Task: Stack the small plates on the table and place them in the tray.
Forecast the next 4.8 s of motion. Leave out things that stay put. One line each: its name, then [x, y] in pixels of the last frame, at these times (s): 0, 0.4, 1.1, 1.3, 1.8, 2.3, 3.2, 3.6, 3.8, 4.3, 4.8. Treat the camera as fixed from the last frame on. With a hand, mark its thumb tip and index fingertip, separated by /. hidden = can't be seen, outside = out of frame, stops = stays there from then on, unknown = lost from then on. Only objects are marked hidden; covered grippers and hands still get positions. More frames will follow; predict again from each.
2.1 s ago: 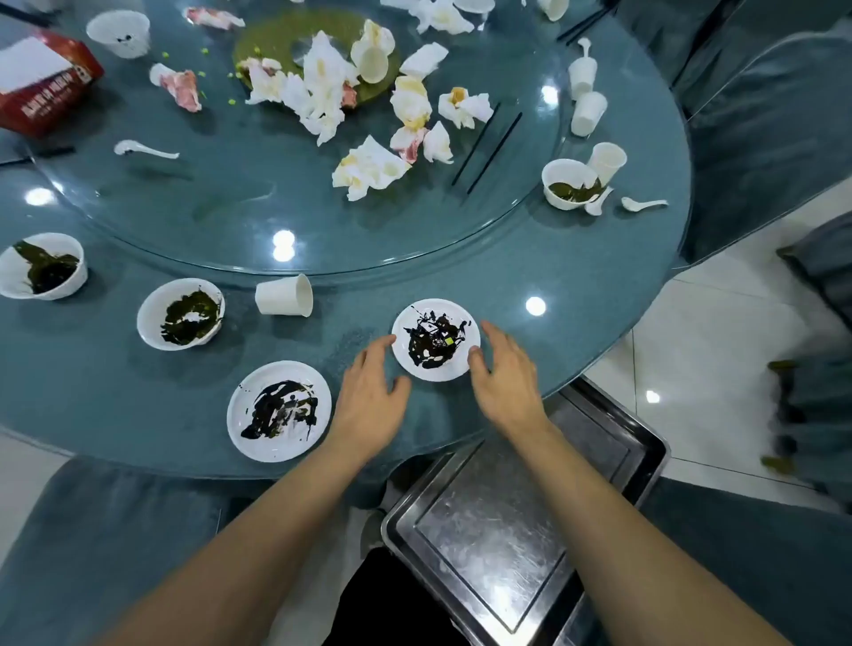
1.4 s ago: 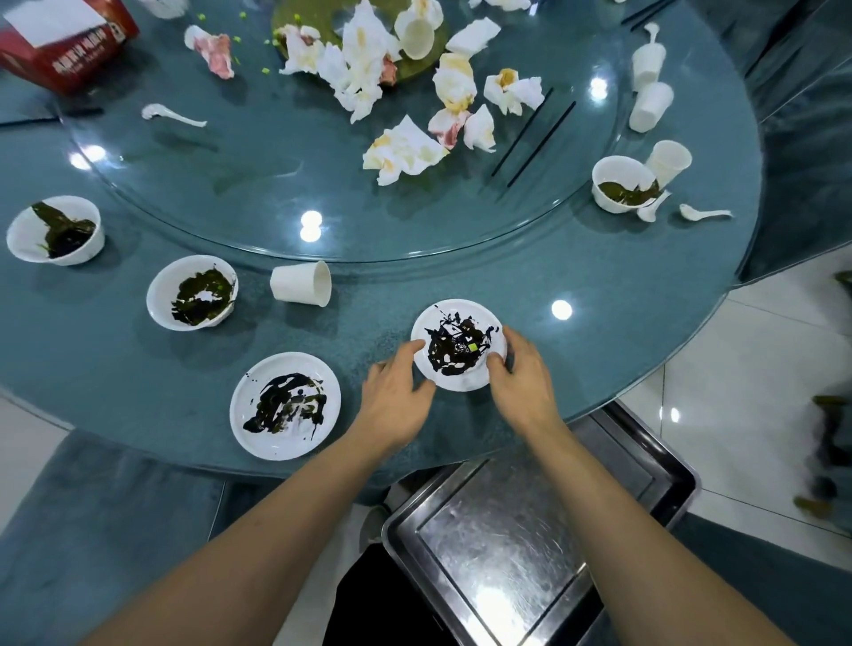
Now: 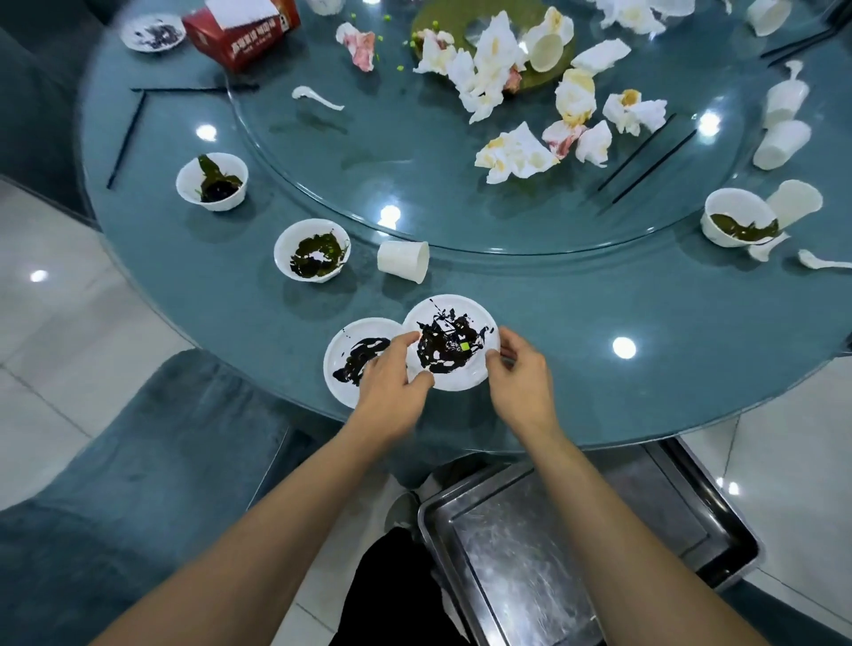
small white plate with dark sauce and a green piece: [451, 342] [382, 356] [362, 363] [363, 363] [364, 359] [432, 362] [427, 544] outside outside outside outside
left hand: [418, 374]/[411, 331] [351, 394]/[341, 353] [333, 396]/[323, 364] [330, 392]/[326, 357] [333, 391]/[334, 351] [388, 389]/[397, 340] [354, 591]/[362, 523] outside outside outside outside
right hand: [490, 354]/[478, 335] [425, 360]/[420, 340] [405, 368]/[401, 349] [412, 365]/[412, 349] [416, 365]/[404, 349] [487, 386]/[478, 363] [514, 541]/[504, 507] outside/[334, 618] outside/[209, 639] outside outside

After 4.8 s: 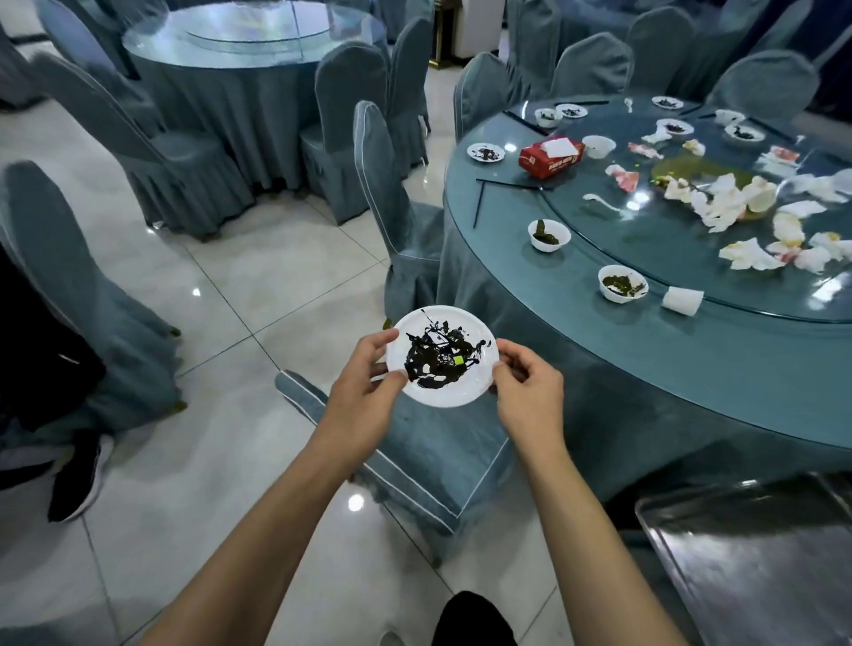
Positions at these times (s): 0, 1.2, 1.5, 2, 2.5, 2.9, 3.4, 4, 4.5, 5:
small white plate with dark sauce and a green piece: [442, 356] [320, 233] [307, 210] [278, 170] [299, 147] [341, 118] [367, 104] [383, 78] [401, 79] [444, 88]
left hand: [395, 371]/[399, 332] [279, 235]/[285, 209] [269, 213]/[277, 189] [244, 166]/[253, 145] [269, 142]/[279, 123] [314, 113]/[325, 98] [343, 95]/[353, 82] [364, 66]/[373, 54] [385, 69]/[395, 58] [429, 77]/[440, 70]
right hand: [495, 367]/[487, 344] [366, 249]/[359, 231] [350, 230]/[345, 213] [315, 193]/[312, 176] [332, 170]/[331, 155] [369, 139]/[366, 122] [392, 121]/[393, 112] [401, 100]/[404, 91] [416, 99]/[418, 90] [456, 107]/[460, 102]

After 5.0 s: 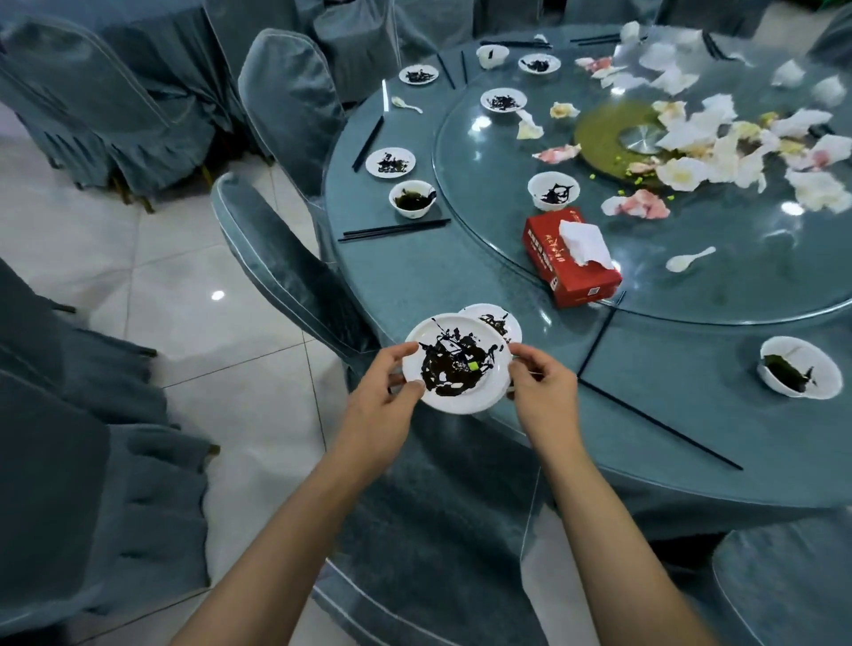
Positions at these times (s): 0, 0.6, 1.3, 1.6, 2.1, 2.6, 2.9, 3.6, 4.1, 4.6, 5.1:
small white plate with dark sauce and a green piece: [457, 362] [477, 337] [485, 330] [485, 329] [476, 325] [421, 314] [364, 298] [233, 258] [214, 209] [249, 146] [260, 115]
left hand: [416, 382]/[423, 348] [445, 342]/[453, 319] [458, 335]/[465, 321] [459, 334]/[466, 322] [451, 331]/[451, 310] [388, 316]/[390, 294] [324, 306]/[330, 281] [182, 266]/[191, 237] [159, 209]/[178, 189] [209, 144]/[220, 126] [225, 112]/[233, 94]
right hand: [512, 364]/[503, 348] [522, 347]/[516, 337] [509, 345]/[506, 331] [510, 339]/[508, 327] [507, 332]/[506, 323] [465, 329]/[460, 317] [414, 310]/[408, 300] [288, 267]/[282, 256] [272, 221]/[266, 211] [297, 159]/[288, 145] [301, 131]/[297, 119]

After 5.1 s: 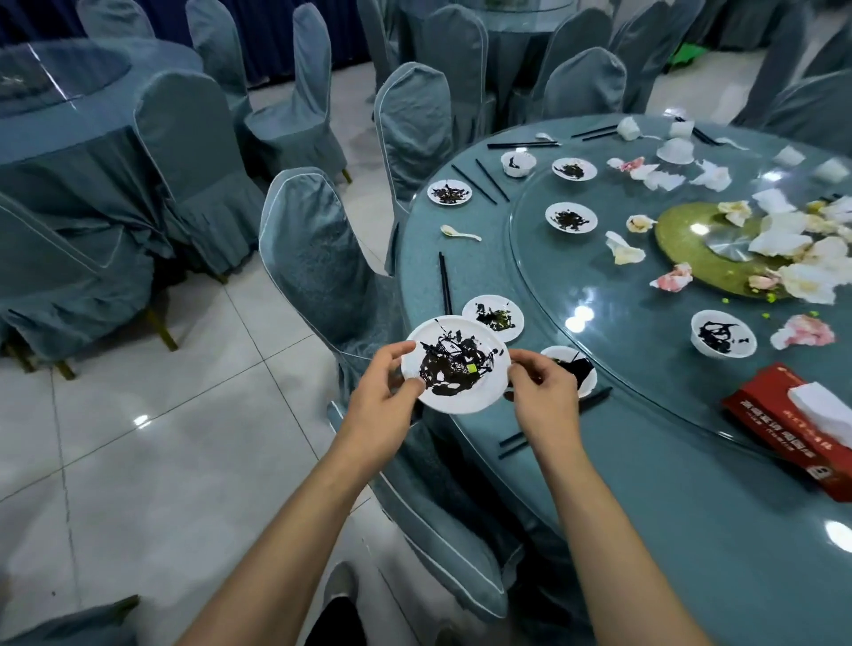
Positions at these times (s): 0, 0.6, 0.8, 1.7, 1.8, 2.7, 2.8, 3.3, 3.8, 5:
small white plate with dark sauce and a green piece: [455, 364] [413, 307] [423, 308] [477, 303] [481, 303] [489, 310] [490, 309] [492, 310] [486, 297] [462, 244]
left hand: [419, 382]/[419, 347] [373, 306]/[384, 277] [384, 306]/[397, 279] [450, 292]/[465, 279] [453, 293]/[468, 281] [474, 303]/[481, 302] [474, 305]/[481, 303] [474, 308]/[483, 303] [462, 293]/[475, 283] [439, 232]/[452, 230]
right hand: [510, 369]/[501, 354] [462, 329]/[460, 314] [470, 334]/[470, 322] [509, 330]/[506, 318] [511, 330]/[508, 317] [507, 332]/[503, 317] [507, 332]/[503, 315] [506, 329]/[507, 315] [504, 317]/[506, 308] [483, 268]/[484, 262]

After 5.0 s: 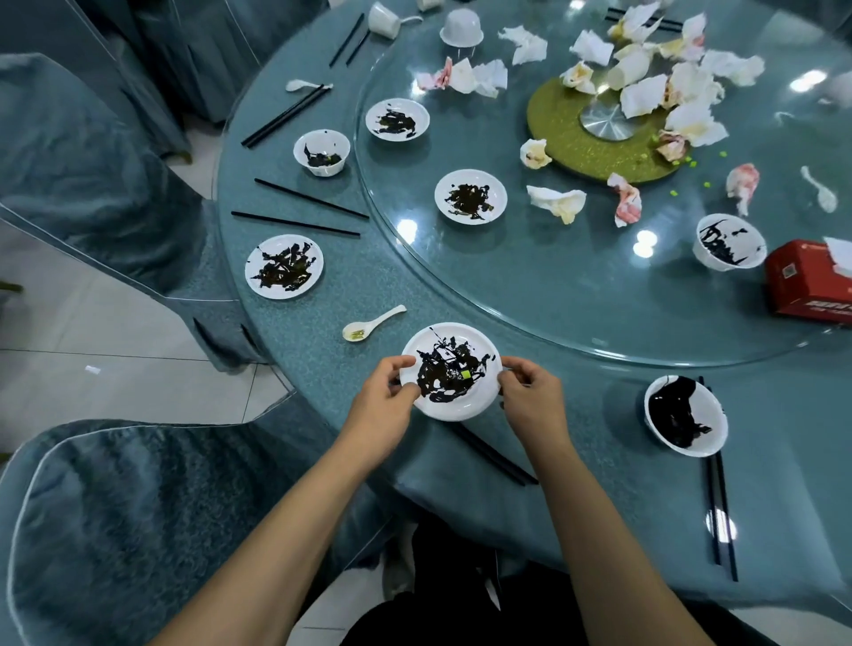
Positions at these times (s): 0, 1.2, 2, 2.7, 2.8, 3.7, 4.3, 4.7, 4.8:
small white plate with dark sauce and a green piece: [450, 370] [441, 333] [440, 336] [440, 334] [441, 338] hidden hidden hidden hidden
small white plate with a dark sauce patch: [470, 197] [470, 197] [471, 196] [454, 269] [447, 292] [438, 338] [418, 331] [372, 369] [355, 381]
left hand: [416, 390]/[422, 364] [411, 349]/[417, 327] [402, 348]/[406, 328] [404, 344]/[407, 322] [405, 342]/[405, 321] [404, 343]/[404, 323] [378, 340]/[376, 325] [308, 385]/[319, 357] [286, 398]/[298, 367]
right hand: [500, 375]/[492, 364] [487, 262]/[485, 259] [494, 209]/[497, 217] [486, 281]/[487, 279] [482, 299]/[483, 297] [477, 329]/[473, 325] [464, 327]/[458, 313] [428, 378]/[424, 359] [412, 390]/[410, 371]

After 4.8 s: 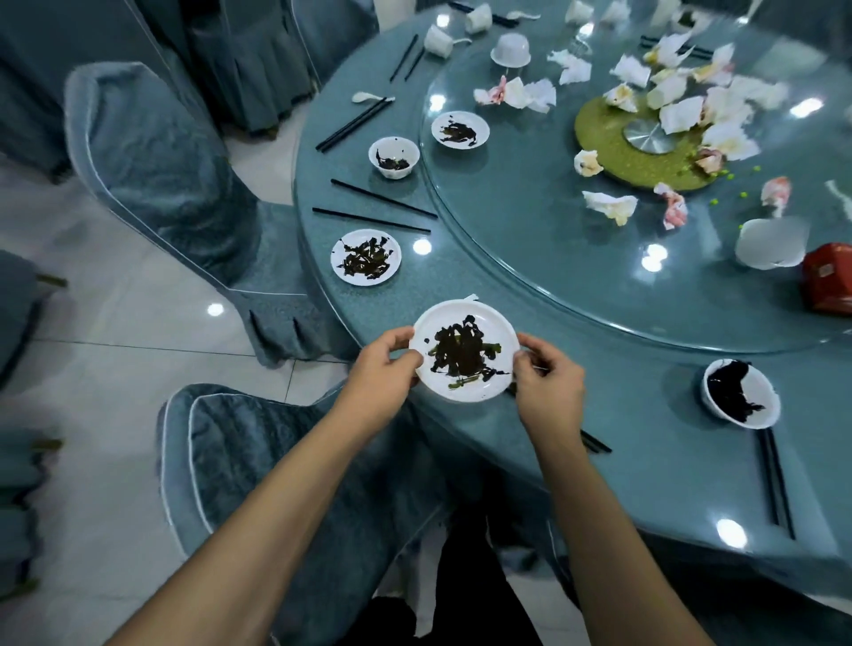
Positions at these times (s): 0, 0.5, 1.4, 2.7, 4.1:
small white plate with a dark sauce patch: [465, 349] [424, 372] [216, 368] [215, 216] [277, 198]
left hand: [414, 359]/[420, 334] [367, 391]/[375, 362] [163, 377]/[178, 345] [186, 230]/[200, 209] [264, 212]/[281, 209]
right hand: [521, 355]/[517, 340] [483, 366]/[474, 349] [306, 369]/[302, 349] [281, 240]/[281, 229] [306, 223]/[307, 221]

